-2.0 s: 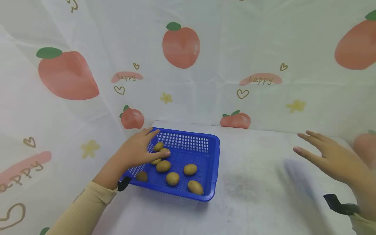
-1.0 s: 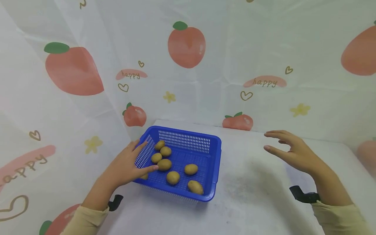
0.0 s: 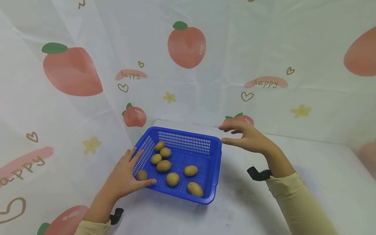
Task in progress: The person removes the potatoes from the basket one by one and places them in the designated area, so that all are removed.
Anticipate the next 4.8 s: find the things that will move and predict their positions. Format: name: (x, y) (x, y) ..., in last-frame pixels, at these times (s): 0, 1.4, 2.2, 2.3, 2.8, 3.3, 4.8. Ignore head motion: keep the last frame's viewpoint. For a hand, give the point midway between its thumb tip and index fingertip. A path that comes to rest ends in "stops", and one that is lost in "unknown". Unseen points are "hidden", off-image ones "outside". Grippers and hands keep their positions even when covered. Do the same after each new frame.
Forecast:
round yellow potato: (173, 180) (173, 180) (173, 179) (173, 179) (175, 182) (170, 178) (226, 156)
right hand: (219, 136) (160, 172) (166, 181) (167, 182) (171, 187) (165, 182) (225, 159)

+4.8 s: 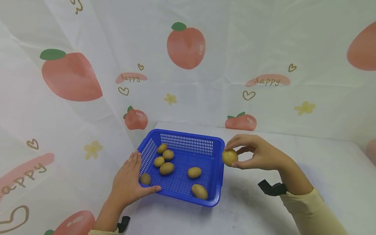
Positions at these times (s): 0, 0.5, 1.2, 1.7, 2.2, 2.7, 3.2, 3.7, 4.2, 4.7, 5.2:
round yellow potato: (230, 157) (241, 161) (244, 162) (248, 162) (249, 165) (248, 167) stops
right hand: (229, 160) (239, 164) (243, 164) (245, 164) stops

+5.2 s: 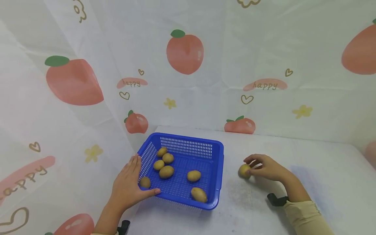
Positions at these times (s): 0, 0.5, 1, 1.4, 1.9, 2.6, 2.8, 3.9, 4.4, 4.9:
small oval yellow potato: (194, 176) (194, 176) (194, 176) (194, 176) (194, 176) (194, 176) (194, 176) (193, 176) (191, 175) (184, 171)
right hand: (245, 169) (238, 161) (217, 151) (195, 148) (173, 156) (174, 172) (179, 174) (186, 180) (183, 180) (178, 176)

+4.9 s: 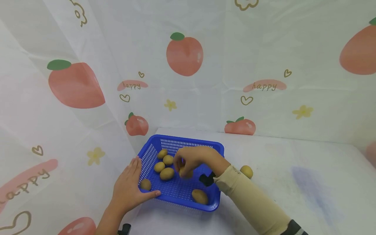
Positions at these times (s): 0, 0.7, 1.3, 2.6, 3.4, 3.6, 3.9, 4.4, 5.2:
small oval yellow potato: (185, 172) (193, 161) (207, 157) (249, 160) (261, 167) (262, 170) (264, 172) stops
right hand: (179, 177) (187, 166) (203, 161) (246, 164) (257, 168) (258, 171) (259, 174) stops

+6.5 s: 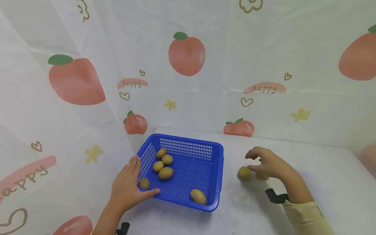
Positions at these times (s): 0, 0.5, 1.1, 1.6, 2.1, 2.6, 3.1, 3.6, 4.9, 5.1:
large oblong yellow potato: (199, 196) (199, 196) (199, 196) (199, 196) (199, 196) (199, 196) (200, 197) (201, 198) (191, 173) (195, 168)
right hand: (246, 166) (217, 159) (178, 161) (174, 187) (183, 195) (189, 198) (193, 201) (193, 202) (186, 177) (190, 172)

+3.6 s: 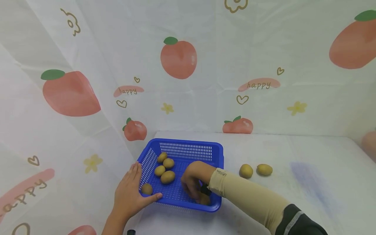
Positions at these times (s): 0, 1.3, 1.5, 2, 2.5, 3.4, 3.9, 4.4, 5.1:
large oblong yellow potato: (203, 199) (191, 174) (195, 170) (214, 162) (235, 160) (266, 156) (277, 156) (281, 164) (281, 169)
right hand: (196, 203) (187, 179) (190, 174) (211, 164) (234, 162) (266, 160) (275, 158) (277, 163) (277, 168)

